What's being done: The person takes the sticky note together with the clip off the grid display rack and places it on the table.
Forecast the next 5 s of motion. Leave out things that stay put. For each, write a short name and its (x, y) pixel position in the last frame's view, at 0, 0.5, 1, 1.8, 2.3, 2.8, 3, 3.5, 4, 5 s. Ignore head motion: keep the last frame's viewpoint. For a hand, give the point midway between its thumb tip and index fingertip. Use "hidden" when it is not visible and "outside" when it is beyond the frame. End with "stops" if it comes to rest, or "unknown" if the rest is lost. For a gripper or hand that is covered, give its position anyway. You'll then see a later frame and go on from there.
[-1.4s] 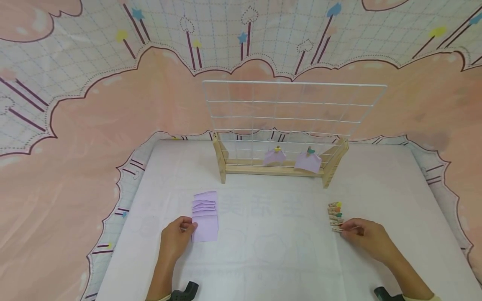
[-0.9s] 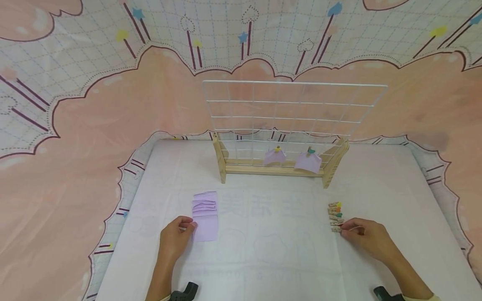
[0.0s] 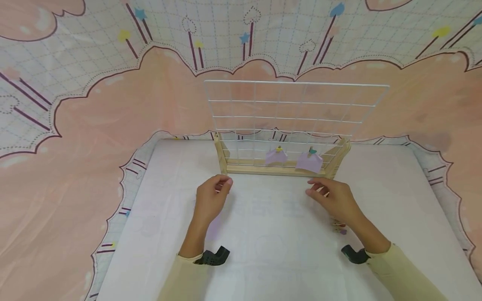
purple sticky note: (276, 157) (276, 157) (274, 158) (274, 158) (272, 160) (264, 165) (256, 170) (229, 185) (209, 205) (205, 231)
wooden clip with yellow decoration: (279, 150) (279, 150) (279, 149) (279, 148) (279, 149) (283, 156) (292, 164) (307, 183) (326, 193) (340, 224)
left hand: (227, 180) (257, 160) (264, 158) (262, 156) (257, 159) (248, 164) (241, 169) (215, 185) (194, 205) (190, 227)
right hand: (303, 188) (280, 156) (272, 147) (275, 145) (276, 148) (282, 158) (289, 164) (307, 184) (326, 196) (338, 222)

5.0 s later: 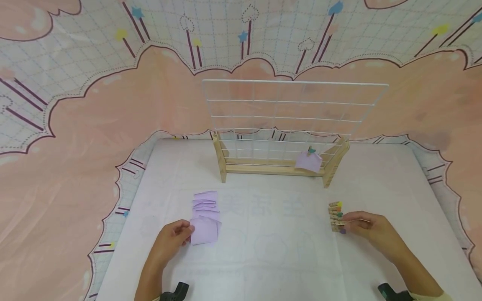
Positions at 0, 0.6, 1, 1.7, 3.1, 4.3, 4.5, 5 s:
wooden clip with yellow decoration: (340, 223) (341, 236) stops
left hand: (189, 228) (194, 227) (193, 227) (191, 224) (191, 221) (287, 160) (294, 160) (296, 159)
right hand: (338, 222) (339, 236) (337, 239) (336, 237) (340, 230) (305, 149) stops

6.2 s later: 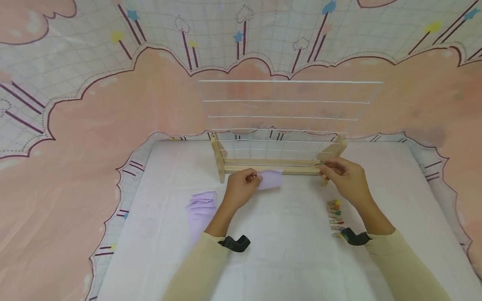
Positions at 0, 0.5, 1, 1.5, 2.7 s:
purple sticky note: (270, 179) (245, 194) (232, 204) stops
wooden clip with green decoration: (320, 166) (325, 181) (329, 187) (330, 191) (331, 196)
left hand: (255, 177) (232, 192) (219, 200) stops
right hand: (314, 165) (320, 181) (326, 187) (327, 190) (329, 195)

